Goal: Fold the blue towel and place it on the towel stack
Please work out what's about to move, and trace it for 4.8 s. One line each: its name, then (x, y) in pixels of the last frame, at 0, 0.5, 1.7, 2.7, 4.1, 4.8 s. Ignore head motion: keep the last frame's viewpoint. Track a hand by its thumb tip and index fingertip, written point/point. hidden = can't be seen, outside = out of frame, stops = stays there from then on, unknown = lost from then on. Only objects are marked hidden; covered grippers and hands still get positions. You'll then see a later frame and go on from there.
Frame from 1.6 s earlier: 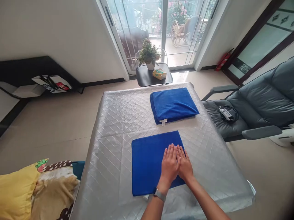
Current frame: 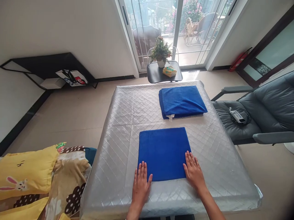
left hand: (150, 176)/(145, 164) (191, 161)/(189, 149) (195, 156)/(191, 143) (189, 142)/(183, 130) (180, 137)/(176, 128) (162, 141)/(159, 133)
right hand: (185, 165)/(186, 154) (184, 162)/(184, 151) (183, 154)/(184, 144) (180, 139)/(181, 130) (180, 137)/(181, 128) (183, 149)/(185, 139)

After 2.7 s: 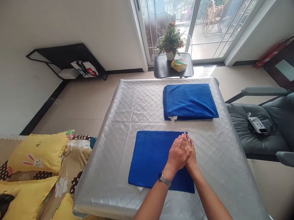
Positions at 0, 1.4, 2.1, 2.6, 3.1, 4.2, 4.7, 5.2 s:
blue towel with white tag: (162, 159) (162, 159) (162, 159) (162, 159) (162, 159) (164, 161) (161, 165) (178, 171)
left hand: (190, 151)/(185, 136) (180, 143)/(177, 132) (159, 146)/(156, 136) (159, 161)/(159, 150) (128, 178)/(127, 171) (133, 179)/(129, 180) (126, 184)/(122, 179) (121, 150)/(122, 147)
right hand: (180, 145)/(182, 136) (181, 143)/(183, 133) (182, 158)/(186, 147) (181, 163)/(184, 152) (192, 184)/(193, 175) (196, 191)/(195, 191) unknown

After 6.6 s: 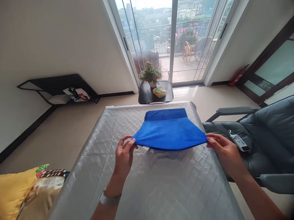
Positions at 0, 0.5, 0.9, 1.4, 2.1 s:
blue towel with white tag: (169, 133) (172, 144) (170, 109) (168, 125) (168, 126)
left hand: (135, 140)/(131, 137) (133, 116)/(131, 116) (137, 116)/(134, 114) (147, 140)/(142, 139) (149, 139)/(146, 140)
right hand: (207, 138)/(205, 136) (208, 114)/(209, 112) (203, 113)/(203, 111) (194, 137)/(193, 137) (187, 135)/(189, 135)

